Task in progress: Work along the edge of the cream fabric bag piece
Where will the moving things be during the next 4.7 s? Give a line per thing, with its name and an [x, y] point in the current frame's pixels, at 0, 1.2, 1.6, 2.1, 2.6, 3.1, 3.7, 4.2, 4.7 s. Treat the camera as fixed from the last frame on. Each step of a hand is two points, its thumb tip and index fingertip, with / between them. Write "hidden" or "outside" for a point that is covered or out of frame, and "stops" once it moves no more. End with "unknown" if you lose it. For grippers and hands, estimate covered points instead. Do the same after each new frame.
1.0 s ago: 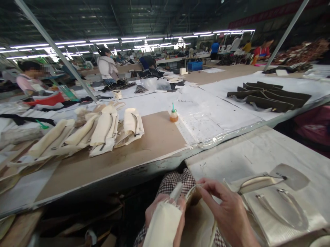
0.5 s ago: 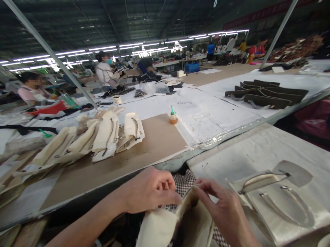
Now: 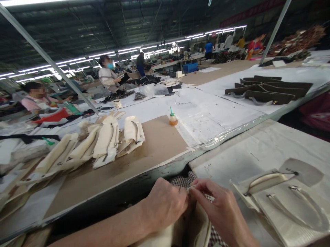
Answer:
cream fabric bag piece: [185, 226] [196, 230] [195, 232] [195, 231] [198, 229] [193, 229] [192, 227] stops
left hand: [184, 198]/[180, 203] [192, 198]/[191, 207] [192, 199]/[192, 208] [194, 199]/[193, 208] [195, 199]/[194, 207] [194, 198]/[195, 203] [196, 198]/[200, 202] [197, 192]/[196, 196] [175, 182]/[176, 192]
right hand: [195, 188]/[193, 194] [210, 204]/[204, 203] [206, 200]/[202, 199] [209, 195]/[204, 201] [206, 195]/[204, 202] [203, 199]/[201, 204] [201, 193]/[202, 197] [202, 185]/[204, 189] [206, 234]/[207, 202]

